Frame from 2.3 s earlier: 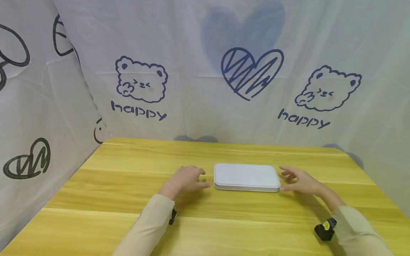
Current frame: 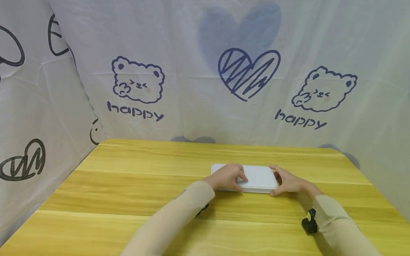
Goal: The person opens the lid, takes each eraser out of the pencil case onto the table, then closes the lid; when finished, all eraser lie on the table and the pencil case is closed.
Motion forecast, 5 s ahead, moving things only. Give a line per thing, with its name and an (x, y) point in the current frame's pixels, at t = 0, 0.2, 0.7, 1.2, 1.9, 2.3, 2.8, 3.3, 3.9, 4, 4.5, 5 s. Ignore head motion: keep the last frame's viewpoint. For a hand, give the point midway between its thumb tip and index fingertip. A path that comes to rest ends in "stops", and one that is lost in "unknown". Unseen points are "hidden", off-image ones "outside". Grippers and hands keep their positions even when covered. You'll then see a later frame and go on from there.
white pencil case lid: (247, 176) (247, 176) (247, 176) (248, 176) (247, 175) (247, 174) (246, 174) (246, 174) (247, 173) (248, 174) (245, 171) (245, 162)
left hand: (242, 184) (242, 184) (241, 183) (237, 185) (239, 185) (239, 184) (241, 185) (240, 185) (239, 180) (238, 180) (230, 175) (228, 161)

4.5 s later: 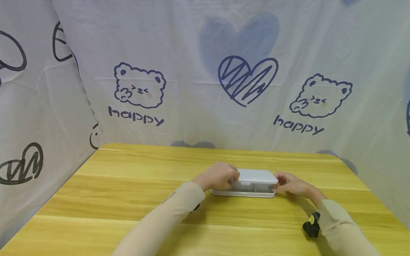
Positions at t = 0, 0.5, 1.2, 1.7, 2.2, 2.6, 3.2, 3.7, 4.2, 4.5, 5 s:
white pencil case lid: (245, 176) (245, 166) (242, 159) stops
left hand: (229, 179) (228, 165) (218, 151) (214, 152) (214, 152) (215, 152) (215, 166) (214, 174) stops

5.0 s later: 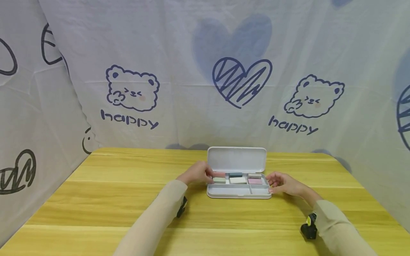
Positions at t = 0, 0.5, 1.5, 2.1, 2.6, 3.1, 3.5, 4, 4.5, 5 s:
small pale green eraser: (219, 180) (217, 176) (198, 170) (194, 177) stops
left hand: (212, 179) (210, 174) (193, 168) (190, 173) (189, 174) (195, 169) (205, 168) (211, 170) (211, 173) (212, 175)

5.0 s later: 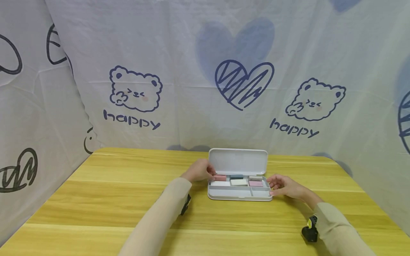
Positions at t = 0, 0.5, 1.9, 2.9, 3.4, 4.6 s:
coral pink eraser: (220, 178) (219, 178) (215, 169) (202, 166) (188, 167) (178, 179)
left hand: (213, 176) (213, 176) (210, 165) (196, 162) (183, 164) (175, 174)

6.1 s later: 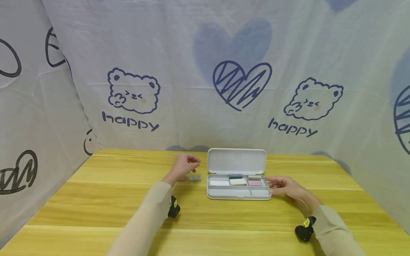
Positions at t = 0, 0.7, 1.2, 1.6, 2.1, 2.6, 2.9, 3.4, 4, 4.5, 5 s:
long white eraser: (220, 183) (220, 183) (220, 183) (220, 183) (220, 183) (221, 183) (221, 183) (221, 181) (219, 175) (213, 173) (202, 169)
left hand: (199, 161) (216, 175) (213, 179) (213, 180) (213, 181) (214, 180) (214, 182) (215, 178) (213, 170) (207, 167) (195, 163)

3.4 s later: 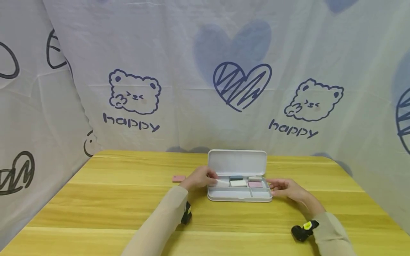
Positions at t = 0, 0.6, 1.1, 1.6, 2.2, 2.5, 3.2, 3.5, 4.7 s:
long white eraser: (221, 182) (220, 176) (214, 174) (202, 170) (183, 166) (175, 166) (160, 171) (158, 176) (157, 178)
left hand: (215, 179) (213, 171) (207, 168) (195, 163) (176, 161) (168, 161) (154, 165) stops

